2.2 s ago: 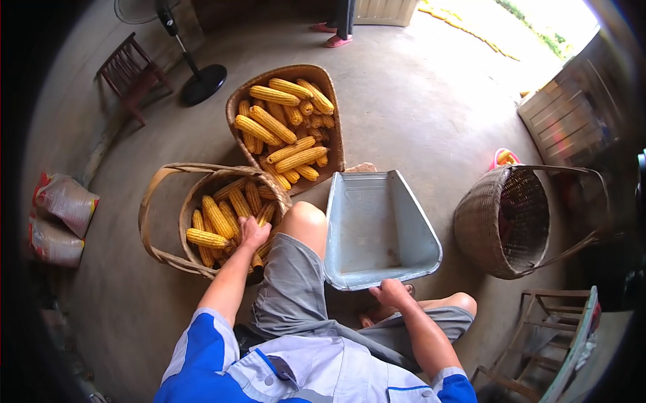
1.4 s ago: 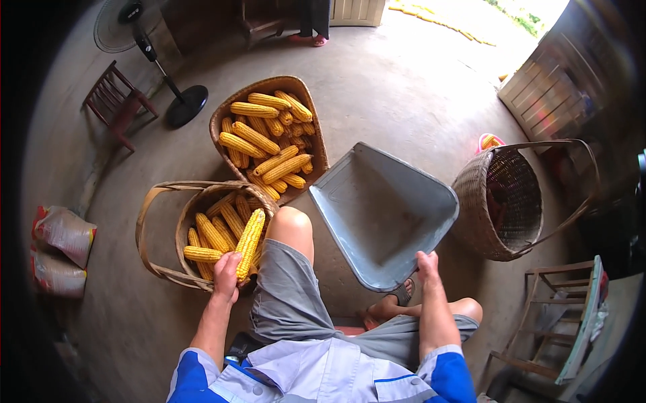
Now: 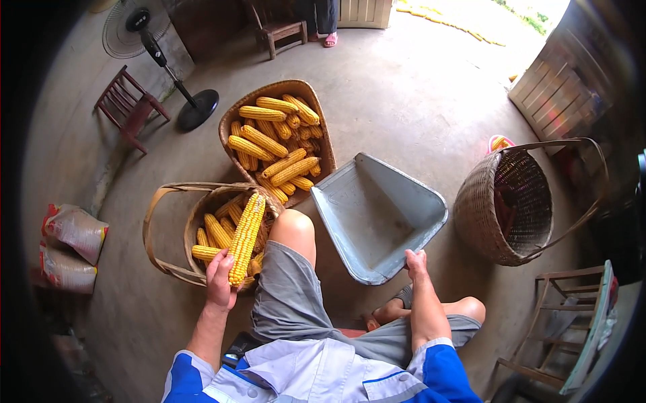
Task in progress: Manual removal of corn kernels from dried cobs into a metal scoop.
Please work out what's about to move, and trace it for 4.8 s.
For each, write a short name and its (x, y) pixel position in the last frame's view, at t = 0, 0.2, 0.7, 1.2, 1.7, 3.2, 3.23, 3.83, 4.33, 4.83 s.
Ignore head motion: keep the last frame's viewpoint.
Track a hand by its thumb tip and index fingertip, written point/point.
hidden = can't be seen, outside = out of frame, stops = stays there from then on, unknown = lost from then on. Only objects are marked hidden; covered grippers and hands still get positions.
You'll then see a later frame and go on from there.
yellow dried corn cob: (246, 239) (249, 241) (337, 215) (380, 234) (374, 211) (379, 224) (379, 224) (375, 220) stops
wisp of dried corn silk: hidden hidden hidden hidden (392, 210) (407, 214) (407, 214) (479, 201) (518, 193) hidden
left hand: (228, 257)/(236, 248) (229, 256)/(238, 252) (317, 230)/(321, 217) (380, 244)/(377, 238) (361, 203)/(380, 215) (367, 211)/(390, 236) (366, 211)/(389, 235) (362, 208)/(383, 231) (358, 205)/(374, 226) (359, 208)/(374, 224)
right hand: (405, 250)/(408, 249) (402, 248)/(409, 251) (411, 218)/(412, 209) (390, 223)/(387, 214) (396, 194)/(392, 201) (417, 206)/(410, 214) (419, 205)/(412, 214) (396, 218)/(393, 222) (529, 202)/(526, 204) (481, 232)/(490, 233)

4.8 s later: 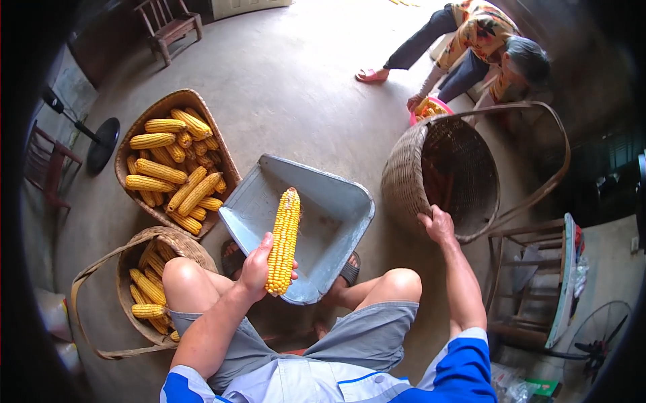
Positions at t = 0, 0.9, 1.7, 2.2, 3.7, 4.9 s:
yellow dried corn cob: (284, 242) (295, 235) (296, 250) (306, 244) (311, 240) (314, 237)
dark wicker basket with handle: (441, 177) (424, 186) stops
left hand: (265, 234)/(288, 246) (285, 239)/(294, 242) (280, 237)/(301, 251) (295, 242)/(308, 253) (289, 245)/(304, 267) (296, 248)/(304, 262)
right hand: (419, 215)/(430, 213) (337, 211)/(343, 197) (301, 218)/(296, 220) (312, 211)/(308, 214) (321, 202)/(316, 209) (323, 199)/(317, 208)

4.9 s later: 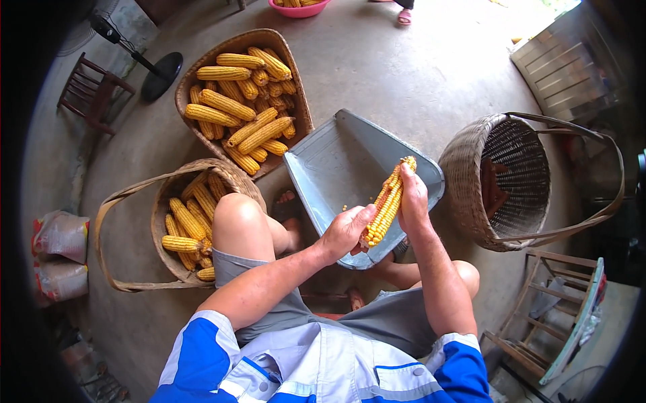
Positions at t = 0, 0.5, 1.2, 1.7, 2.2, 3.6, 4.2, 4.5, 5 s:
yellow dried corn cob: (390, 203) (397, 202) (388, 193) (370, 216) (367, 218) (369, 216) (376, 208) (375, 206) (376, 194)
left hand: (371, 209)/(373, 226) (377, 219)/(385, 230) (371, 199)/(370, 203) (369, 199)/(368, 196) (366, 188)/(361, 193) (356, 182)/(363, 185) (369, 185)/(370, 187) (375, 196)/(375, 190) (370, 193)/(376, 190)
right hand: (406, 167)/(396, 174) (416, 165)/(403, 173) (384, 201)/(382, 189) (366, 228)/(365, 203) (361, 231)/(364, 203) (359, 234)/(363, 205) (374, 216)/(366, 203) (374, 212)/(368, 195) (385, 201)/(388, 189)

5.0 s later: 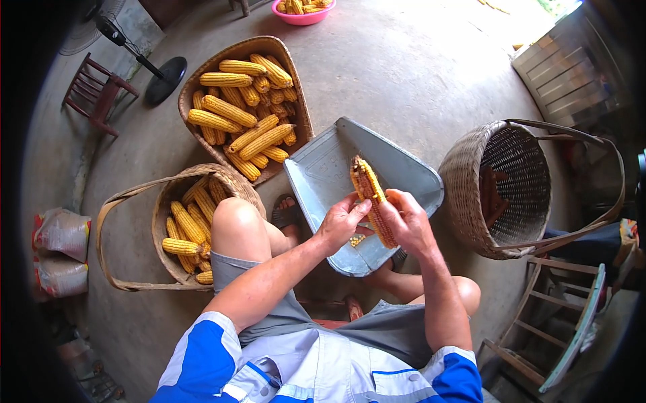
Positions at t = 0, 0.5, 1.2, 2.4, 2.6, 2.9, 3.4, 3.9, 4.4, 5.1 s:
yellow dried corn cob: (373, 201) (366, 216) (377, 206) (377, 227) (376, 223) (379, 223) (374, 200) (373, 198) (373, 214) (370, 210)
left hand: (367, 200)/(374, 197) (364, 199)/(367, 209) (377, 215)/(375, 198) (380, 227)/(381, 223) (377, 223)/(378, 222) (379, 222)/(380, 222) (375, 213)/(367, 193) (378, 213)/(364, 196) (377, 219)/(375, 219) (376, 218)/(371, 215)
right hand: (381, 208)/(385, 196) (367, 229)/(373, 203) (411, 186)/(401, 183) (415, 190)/(408, 193) (422, 189)/(412, 190) (422, 185)/(413, 188) (430, 185)/(424, 184) (491, 195)/(505, 185) (402, 172)/(387, 181) (385, 182)/(379, 188)

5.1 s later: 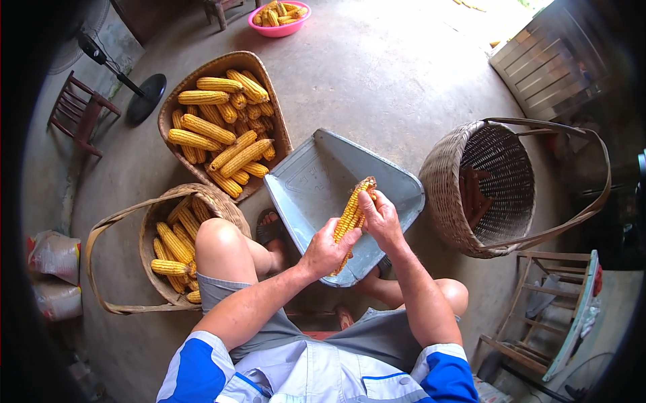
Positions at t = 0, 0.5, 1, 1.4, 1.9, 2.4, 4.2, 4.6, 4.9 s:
yellow dried corn cob: (350, 222) (350, 223) (352, 220) (353, 223) (349, 220) (433, 212) (401, 232) (394, 233) (385, 233)
left hand: (356, 230)/(352, 227) (357, 233)/(354, 229) (360, 237)/(347, 224) (361, 240)/(348, 228) (359, 233)/(348, 227) (438, 231)/(427, 219) (411, 239)/(409, 240) (406, 241)/(398, 239) (398, 242)/(389, 240)
right hand: (363, 193)/(358, 199) (370, 197)/(359, 198) (380, 185)/(367, 195) (378, 190)/(372, 193) (373, 194)/(372, 197) (470, 188)/(466, 191) (433, 217)/(427, 212) (494, 197)/(485, 208) (462, 211)/(475, 198)

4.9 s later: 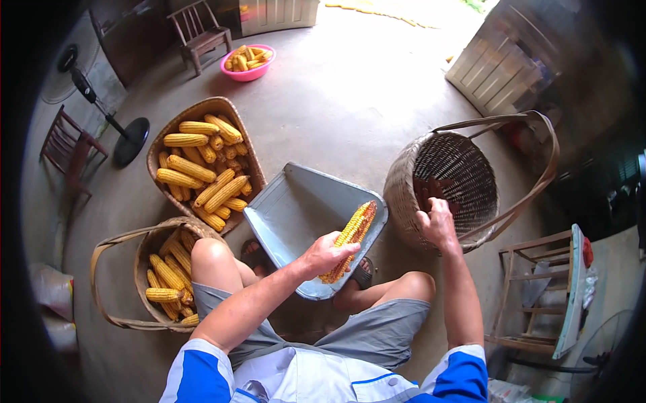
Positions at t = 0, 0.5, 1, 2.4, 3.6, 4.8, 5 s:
yellow dried corn cob: (348, 241) (316, 241) (313, 250) (314, 245) (315, 235) (314, 231) (312, 231)
left hand: (360, 246)/(354, 247) (322, 263)/(317, 249) (321, 259)/(321, 256) (323, 261)/(322, 257) (322, 266)/(319, 257) (324, 265)/(316, 249) (324, 267)/(314, 251)
right hand: (421, 214)/(432, 200) (319, 224)/(318, 227) (316, 230)/(313, 229) (317, 239)/(316, 229) (307, 244)/(312, 236) (302, 253)/(311, 229) (302, 255)/(311, 230)

